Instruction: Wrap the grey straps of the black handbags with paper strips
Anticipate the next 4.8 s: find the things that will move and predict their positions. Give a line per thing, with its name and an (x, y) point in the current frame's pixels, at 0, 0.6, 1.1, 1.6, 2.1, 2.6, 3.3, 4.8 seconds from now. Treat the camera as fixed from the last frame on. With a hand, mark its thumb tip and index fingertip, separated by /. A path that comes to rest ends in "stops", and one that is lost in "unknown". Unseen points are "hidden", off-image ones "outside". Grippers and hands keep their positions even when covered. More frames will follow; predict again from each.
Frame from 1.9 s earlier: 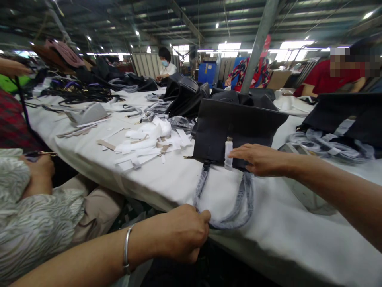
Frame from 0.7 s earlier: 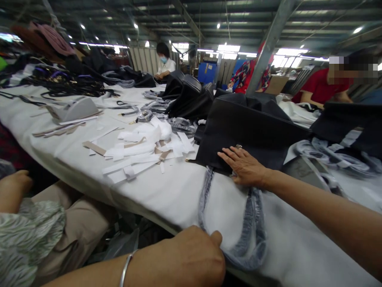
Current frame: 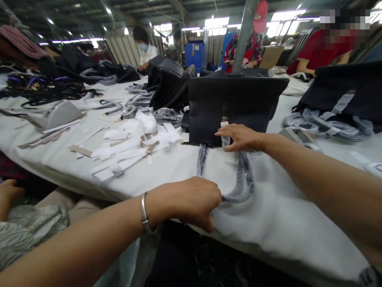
black handbag with grey wrapped handles: (233, 110) (230, 117) (230, 115) (228, 118) stops
coiled grey strap with gold clasps: hidden (167, 249) (187, 216) (230, 164) (222, 172) (233, 183) (226, 181) (228, 193)
left hand: (211, 226)/(207, 213) (166, 269)/(167, 258) (185, 195)/(188, 201) (224, 140)/(228, 150) (224, 160)/(223, 164) (231, 196)/(229, 189) (225, 195)/(226, 188) (228, 217)/(226, 202)
right hand: (225, 149)/(215, 136) (225, 204)/(219, 200) (226, 209)/(215, 204) (253, 217)/(243, 209) (240, 178)/(226, 174) (242, 190)/(235, 183) (239, 204)/(230, 189) (254, 211)/(251, 210)

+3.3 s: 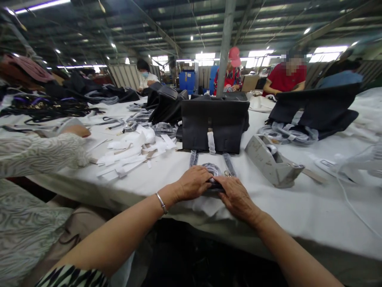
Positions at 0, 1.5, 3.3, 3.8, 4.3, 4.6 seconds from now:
coiled grey strap with gold clasps: (211, 175) (213, 183) hidden hidden hidden (214, 187)
paper strip: hidden hidden (145, 156) (147, 154) (143, 146) (154, 149)
left hand: (211, 185)/(212, 181) (213, 201)/(212, 191) unknown
right hand: (222, 192)/(214, 179) (233, 195)/(230, 195) (149, 160)/(150, 159) (152, 157)/(152, 159) (143, 145)/(149, 146) (160, 150)/(163, 150)

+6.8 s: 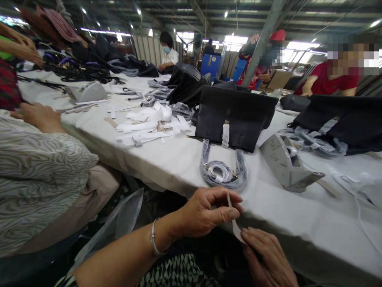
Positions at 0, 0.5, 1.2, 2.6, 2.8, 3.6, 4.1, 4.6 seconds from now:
coiled grey strap with gold clasps: (218, 171) (218, 171) (218, 171) (224, 171) (224, 170) (228, 161) (231, 170) (226, 168)
paper strip: (235, 222) (236, 225) (234, 232) (237, 231) (244, 237) (226, 197) (221, 196) (221, 196)
left hand: (241, 215)/(242, 204) (244, 238)/(247, 223) (238, 244)/(249, 231) (214, 188)/(220, 171) (214, 183)/(217, 176) (221, 170)/(219, 166) (222, 184)/(224, 178) (220, 184)/(222, 176)
right hand: (247, 245)/(242, 236) (250, 246)/(247, 219) (237, 239)/(233, 211) (239, 227)/(231, 219) (245, 219)/(236, 215) (219, 171)/(217, 170) (251, 185)/(249, 191) (230, 168)/(226, 170)

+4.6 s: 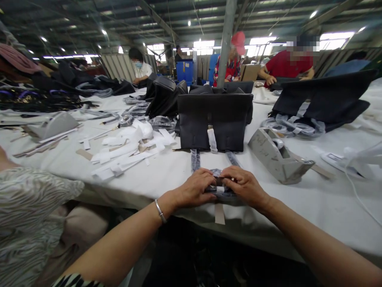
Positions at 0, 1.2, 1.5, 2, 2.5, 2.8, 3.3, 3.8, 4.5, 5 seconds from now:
paper strip: (220, 212) (219, 189) (220, 190) (221, 188) (222, 189) (222, 189) (220, 189) (220, 192) (219, 198) (221, 196)
left hand: (216, 199)/(216, 189) (213, 198)/(221, 189) (221, 199)/(217, 190) (220, 192)/(216, 180) (220, 192)/(220, 184) (220, 193)/(221, 188) (220, 191)/(218, 191) (217, 191)/(215, 192) (214, 193)/(217, 192) (220, 203)/(218, 192)
right hand: (223, 178)/(219, 181) (224, 193)/(218, 194) (221, 187)/(221, 191) (219, 184)/(224, 184) (216, 181)/(224, 180) (219, 176)/(222, 178) (222, 184)/(220, 187) (224, 193)/(218, 193) (223, 207)/(215, 206) (226, 213)/(221, 212)

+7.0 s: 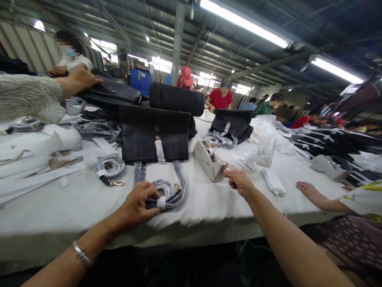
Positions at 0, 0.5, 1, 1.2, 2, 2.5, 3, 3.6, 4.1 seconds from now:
coiled grey strap with gold clasps: (164, 192) (163, 192) (161, 190) (162, 192) (163, 192) (161, 188) (149, 176) (147, 166) (150, 169)
paper strip: (161, 203) (163, 202) (161, 203) (161, 203) (162, 202) (162, 196) (147, 179) (137, 168) (144, 173)
left hand: (157, 207)/(157, 200) (159, 209)/(158, 199) (162, 208)/(166, 195) (162, 208)/(164, 192) (162, 208)/(164, 198) (161, 203)/(158, 200) (149, 185)/(149, 188) (135, 172)/(142, 178) (142, 176)/(146, 179)
right hand: (224, 169)/(226, 176) (180, 191)/(178, 197) (160, 204)/(161, 213) (160, 206)/(162, 213) (161, 212)/(162, 217) (163, 207)/(160, 209) (148, 190)/(153, 191) (144, 177)/(150, 187) (152, 183)/(152, 181)

